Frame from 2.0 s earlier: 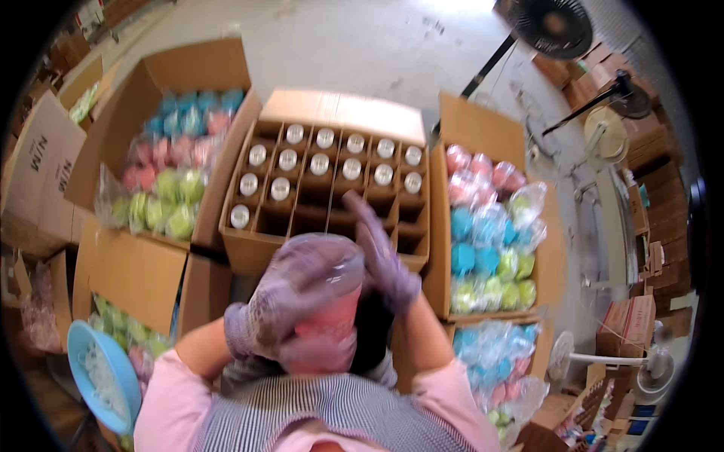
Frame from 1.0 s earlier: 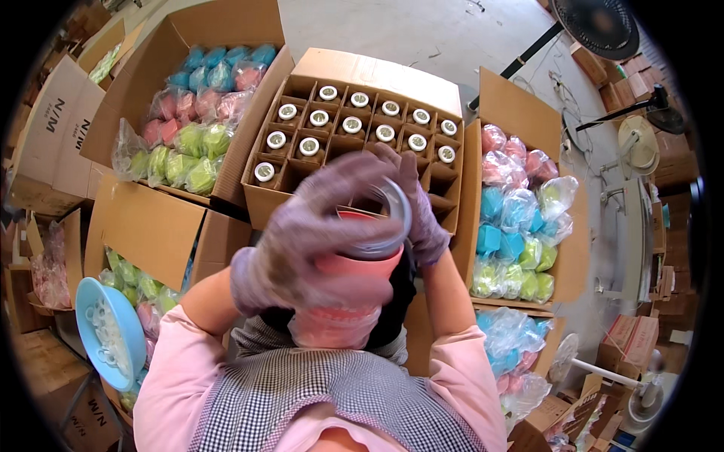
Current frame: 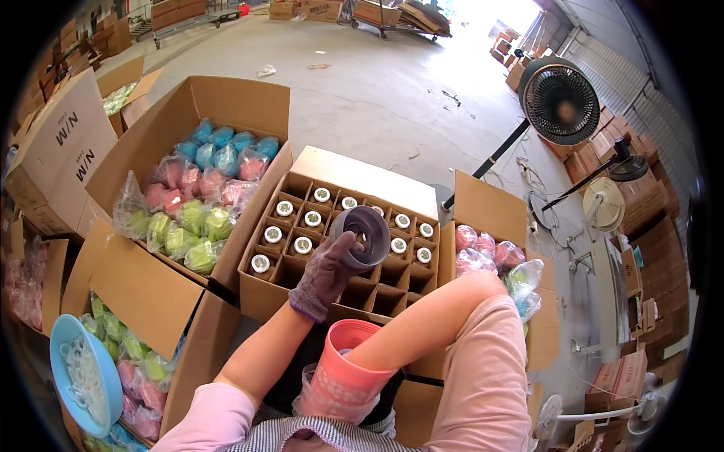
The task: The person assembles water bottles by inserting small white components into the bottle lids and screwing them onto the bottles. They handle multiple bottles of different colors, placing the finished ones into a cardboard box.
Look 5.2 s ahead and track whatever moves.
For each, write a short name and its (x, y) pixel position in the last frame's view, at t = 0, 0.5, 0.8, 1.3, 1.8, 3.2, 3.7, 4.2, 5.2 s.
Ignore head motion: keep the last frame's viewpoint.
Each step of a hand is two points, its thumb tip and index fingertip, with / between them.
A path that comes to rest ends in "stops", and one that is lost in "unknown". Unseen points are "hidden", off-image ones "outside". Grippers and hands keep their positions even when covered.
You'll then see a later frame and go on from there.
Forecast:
pink flask shell: (345, 375) (355, 380) (353, 378) (356, 381) (356, 378) (341, 360) stops
gray screw-on base cap: (361, 237) (363, 241) (365, 243) (365, 244) (368, 247) (382, 243) (381, 247) stops
left hand: (347, 235)/(358, 229) (351, 238)/(361, 232) (357, 241)/(365, 237) (358, 243)/(366, 236) (363, 246)/(369, 243) (387, 268)/(380, 239) (387, 268)/(381, 242) (386, 270)/(383, 249) (374, 257)/(378, 240)
right hand: (338, 390)/(336, 414) (333, 402)/(325, 421) (333, 405)/(324, 422) (363, 387)/(347, 391) (363, 395)/(349, 386) (386, 268)/(390, 251) (378, 269)/(385, 241) (387, 281)/(377, 259) (379, 272)/(387, 247)

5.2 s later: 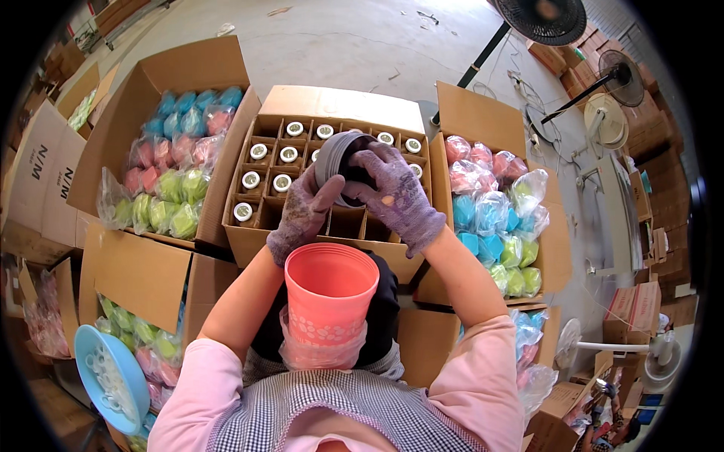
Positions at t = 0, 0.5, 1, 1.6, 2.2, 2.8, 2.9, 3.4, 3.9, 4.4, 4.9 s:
gray screw-on base cap: (345, 167) (381, 168) (384, 183) (369, 163) (377, 161) (315, 177) (324, 174) (352, 177) (332, 179) (310, 181) (283, 184)
silver glass flask liner: (415, 171) (415, 171) (415, 171) (415, 171) (415, 171) (414, 173) (414, 177) (421, 143) (333, 133) (356, 217) (330, 260)
left hand: (340, 176)/(345, 158) (372, 212)/(368, 152) (374, 216)/(388, 155) (374, 203)/(351, 120) (379, 214)/(368, 121) (301, 174)/(308, 152) (308, 173)/(319, 158) (341, 132)/(359, 162) (292, 116)/(346, 112) (325, 202)/(345, 198) (259, 179)/(282, 160)
right hand: (351, 192)/(354, 163) (383, 167)/(379, 141) (367, 200)/(366, 158) (356, 187)/(363, 134) (373, 186)/(366, 152) (405, 171)/(414, 162) (409, 179)/(418, 163) (426, 148)/(431, 120) (341, 192)/(334, 154) (414, 150)/(389, 134) (348, 268)/(322, 256)

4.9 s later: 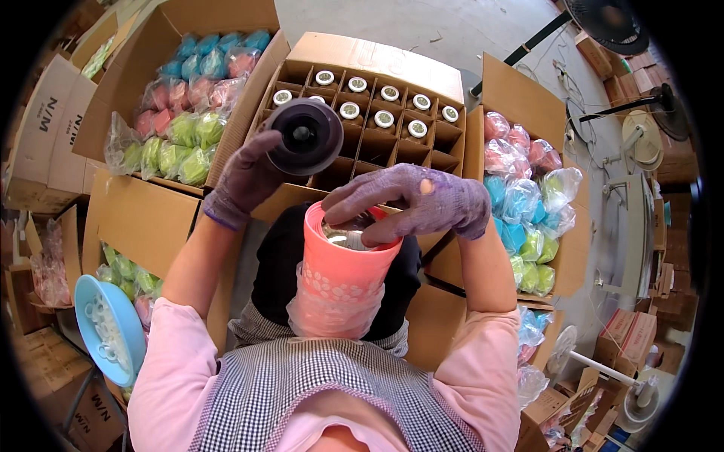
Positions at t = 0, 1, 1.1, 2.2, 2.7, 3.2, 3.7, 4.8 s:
pink flask shell: (343, 275) (337, 284) (338, 289) (378, 298) (352, 308) (387, 305) (376, 302) (357, 316)
gray screw-on base cap: (304, 136) (386, 223) (388, 220) (413, 275) (381, 301) (416, 287) (394, 300) (376, 315)
clear plastic bag: (333, 312) (333, 312) (333, 312) (332, 337) (296, 351) (313, 312) (309, 307) (312, 362)
left hand: (277, 127)/(306, 108) (371, 245)/(388, 203) (377, 250)/(393, 207) (376, 290)/(382, 241) (318, 312)/(333, 253) (368, 319)/(369, 269) (370, 325)/(365, 265) (339, 312)/(341, 262)
right hand: (367, 243)/(340, 224) (395, 178)/(350, 167) (386, 190)/(347, 169) (395, 311)/(389, 222) (386, 347)/(375, 249) (410, 312)/(396, 263) (379, 331)/(362, 262) (373, 317)/(346, 296)

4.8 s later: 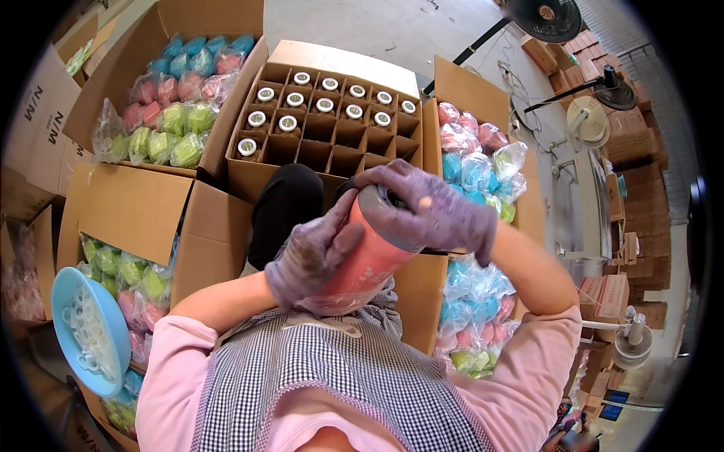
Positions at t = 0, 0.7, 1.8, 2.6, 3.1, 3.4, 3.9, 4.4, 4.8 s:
pink flask shell: (356, 262) (358, 264) (356, 241) (431, 195) (478, 131) (496, 127) (495, 150) stops
gray screw-on base cap: (393, 215) (391, 221) (377, 172) (471, 167) (503, 157) hidden hidden hidden hidden
clear plastic bag: (328, 301) (328, 301) (326, 229) (440, 192) (476, 137) (500, 126) (497, 147) stops
left hand: (356, 229)/(351, 190) (352, 226)/(350, 200) (311, 224)/(318, 185) (356, 239)/(362, 190) (479, 117)/(486, 110) (488, 152)/(488, 154) (474, 165)/(481, 163) (443, 146)/(449, 139) (437, 167)/(451, 152)
right hand: (389, 220)/(368, 201) (402, 226)/(407, 212) (364, 201)/(364, 188) (490, 178)/(488, 179) (507, 161)/(500, 162) (477, 172)/(477, 178) (502, 154)/(499, 154) (459, 137)/(463, 141) (441, 126)/(441, 126)

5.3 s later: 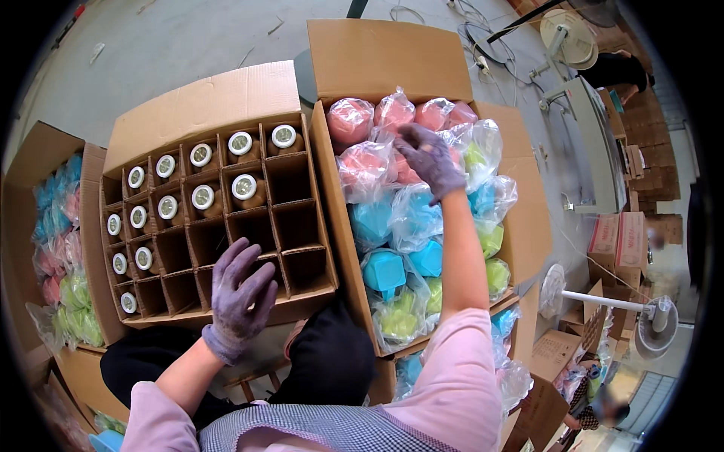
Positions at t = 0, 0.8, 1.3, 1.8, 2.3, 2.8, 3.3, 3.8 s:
pink flask shell: (405, 167) (407, 156) (411, 139) (465, 199) (259, 356) (249, 440) (213, 422) (213, 405)
gray screw-on base cap: hidden hidden hidden hidden (267, 246) (263, 376) (168, 372) (178, 352)
clear plastic bag: (405, 165) (407, 154) (412, 133) (465, 204) (258, 353) (255, 439) (207, 416) (206, 400)
left hand: (268, 284)/(271, 267) (308, 322)/(315, 309) (282, 297)/(285, 285) (358, 231)/(370, 236) (268, 386)/(299, 309) (299, 396)/(260, 358) (214, 366)/(174, 334) (210, 359)/(182, 328)
right hand: (395, 143)/(399, 136) (404, 178)/(416, 175) (418, 175)/(433, 178) (445, 241)/(459, 229) (295, 353)/(288, 327) (352, 356)/(340, 341) (419, 173)/(419, 179) (466, 210)/(475, 205)

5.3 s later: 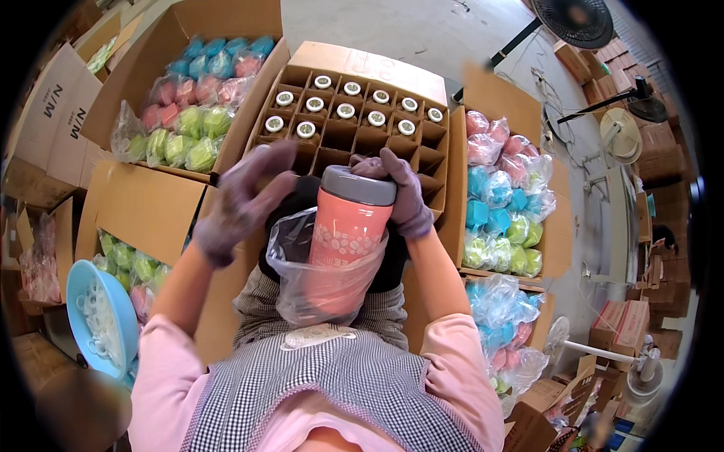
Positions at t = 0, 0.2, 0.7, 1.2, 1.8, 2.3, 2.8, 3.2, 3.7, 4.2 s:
pink flask shell: (345, 249) (336, 236) (351, 235) (351, 235) (340, 247) (343, 227) stops
gray screw-on base cap: (359, 185) (347, 179) (363, 179) (363, 172) (347, 180) (348, 114) (320, 114) (301, 131) (310, 136) hidden
silver glass flask liner: (406, 128) (406, 128) (406, 128) (406, 128) (406, 128) (406, 128) (406, 128) (386, 130) (393, 118) (340, 87)
left hand: (289, 173)/(295, 152) (329, 161)/(350, 164) (345, 172)/(346, 118) (367, 221)/(373, 153) (349, 220)/(362, 172) (321, 102)/(341, 98) (324, 134)/(309, 95) (288, 133)/(295, 118) (300, 110)/(312, 122) (298, 59)/(352, 63)
right hand: (386, 160)/(362, 173) (383, 167)/(366, 144) (388, 150)/(381, 120) (382, 165)/(383, 116) (356, 135)/(326, 128) (349, 126)/(359, 99) (352, 113)/(342, 125) (379, 138)/(379, 124) (389, 111)/(395, 98) (374, 164)/(363, 106)

